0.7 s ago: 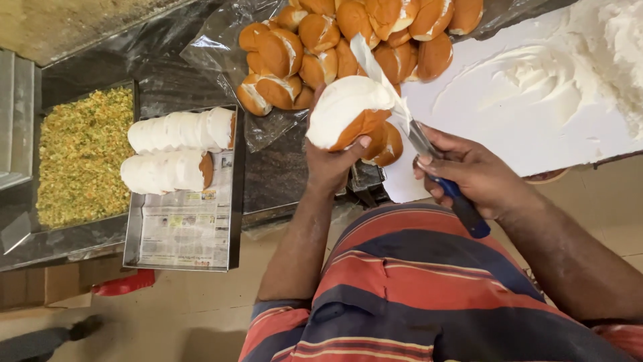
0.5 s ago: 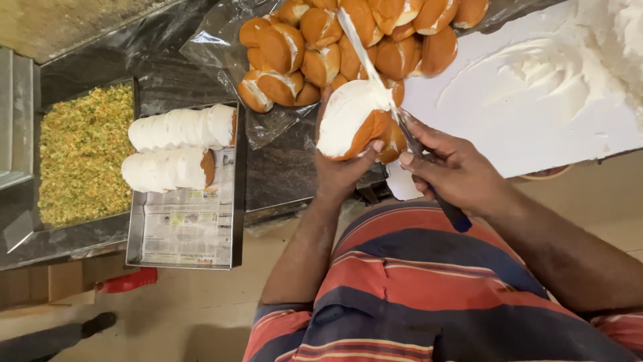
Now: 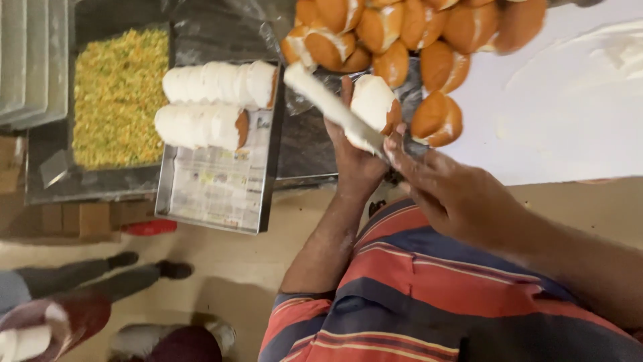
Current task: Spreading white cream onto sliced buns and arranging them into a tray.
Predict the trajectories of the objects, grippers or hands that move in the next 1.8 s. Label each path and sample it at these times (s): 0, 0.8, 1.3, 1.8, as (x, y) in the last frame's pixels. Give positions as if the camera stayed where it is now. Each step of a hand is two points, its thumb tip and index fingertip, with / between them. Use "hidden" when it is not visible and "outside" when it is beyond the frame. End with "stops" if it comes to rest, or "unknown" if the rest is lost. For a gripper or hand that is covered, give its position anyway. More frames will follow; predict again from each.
blue-handled spreading knife: (376, 141) (480, 118) (517, 131) (567, 145)
cream-coated bun: (373, 112) (241, 122) (231, 125) (231, 125)
left hand: (403, 131)/(346, 90) (262, 122)/(224, 139) (262, 127)/(197, 138) (417, 72)/(405, 69)
right hand: (407, 196)/(388, 152) (478, 152)/(483, 110) (510, 159)/(526, 128) (557, 165)/(573, 135)

